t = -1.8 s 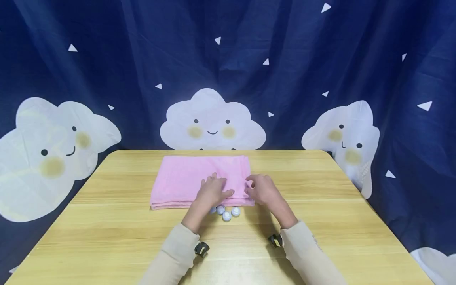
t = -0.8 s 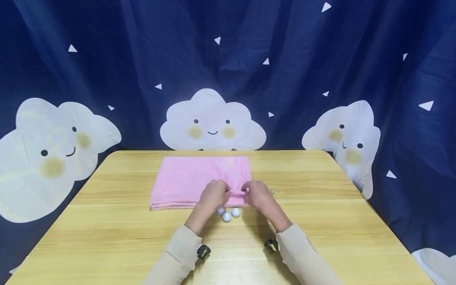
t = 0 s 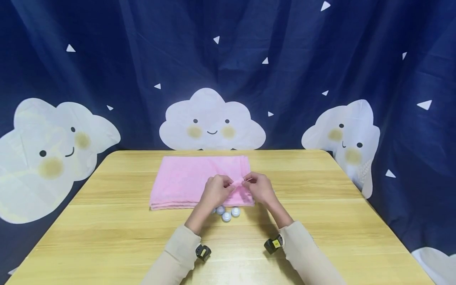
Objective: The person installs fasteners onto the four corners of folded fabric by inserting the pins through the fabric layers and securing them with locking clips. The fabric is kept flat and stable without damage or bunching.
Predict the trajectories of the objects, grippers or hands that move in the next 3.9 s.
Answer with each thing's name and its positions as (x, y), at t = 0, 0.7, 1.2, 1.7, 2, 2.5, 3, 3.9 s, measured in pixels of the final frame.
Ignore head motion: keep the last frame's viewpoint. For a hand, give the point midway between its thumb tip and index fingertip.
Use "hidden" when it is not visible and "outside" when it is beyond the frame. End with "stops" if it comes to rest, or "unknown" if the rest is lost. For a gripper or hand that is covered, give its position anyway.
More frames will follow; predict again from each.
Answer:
small fastener pin: (272, 192) (272, 192) (272, 192) (272, 192) (272, 192) (268, 180) (251, 181) (241, 183)
right hand: (242, 184) (249, 177) (268, 181) (273, 195) (276, 195) (268, 184) (250, 183) (240, 189)

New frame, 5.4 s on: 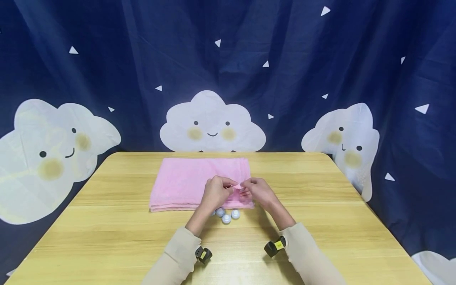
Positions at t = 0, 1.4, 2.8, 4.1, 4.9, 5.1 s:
round pale blue locking clip: (235, 215) (235, 215) (233, 184) (234, 179) stops
left hand: (234, 188) (239, 211) (234, 186) (233, 178) stops

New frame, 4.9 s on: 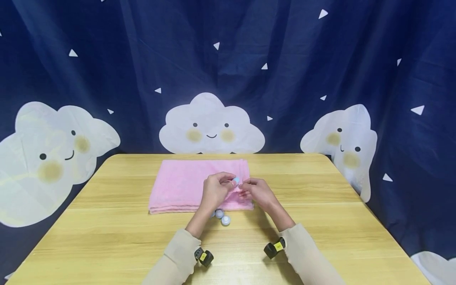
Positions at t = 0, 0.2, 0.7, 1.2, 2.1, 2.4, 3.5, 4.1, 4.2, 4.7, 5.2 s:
round pale blue locking clip: (237, 180) (237, 180) (237, 181) (238, 183) (238, 184) (239, 183) (215, 167) (204, 170) stops
left hand: (234, 181) (235, 181) (235, 182) (236, 182) (237, 185) (236, 189) (210, 170) (197, 170) (195, 170) (215, 173) (223, 191)

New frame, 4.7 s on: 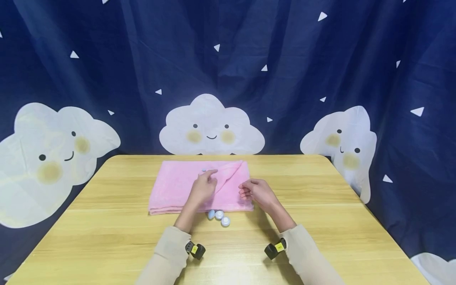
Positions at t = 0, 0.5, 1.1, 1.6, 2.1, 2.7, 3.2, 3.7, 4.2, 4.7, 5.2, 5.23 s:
left hand: (215, 174) (223, 192) (221, 192) (232, 205) (229, 206) (228, 194) (228, 193) (234, 192) (231, 189) (229, 186) stops
right hand: (240, 187) (240, 186) (240, 187) (240, 187) (240, 187) (237, 192) (243, 190) (242, 188) (245, 184) (261, 190) (265, 197) (265, 197)

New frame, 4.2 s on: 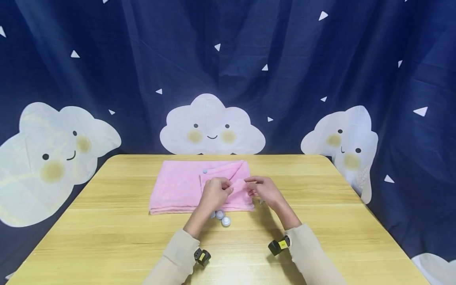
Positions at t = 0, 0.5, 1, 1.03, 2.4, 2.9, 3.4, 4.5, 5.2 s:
small fastener pin: hidden (265, 196) (264, 196) (264, 196) (251, 187) (242, 186) stops
right hand: (245, 184) (262, 190) (265, 197) (265, 197) (250, 190) (239, 191) stops

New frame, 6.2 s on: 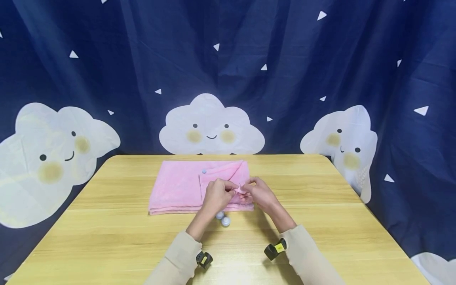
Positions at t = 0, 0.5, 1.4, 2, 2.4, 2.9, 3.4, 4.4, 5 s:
round pale blue locking clip: (225, 221) (225, 221) (226, 220) (229, 203) (230, 190) (228, 184) (231, 181) (235, 180) (237, 181)
left hand: (235, 191) (228, 198) (229, 221) (235, 204) (233, 191) (234, 186) (231, 179) (234, 180) (235, 182)

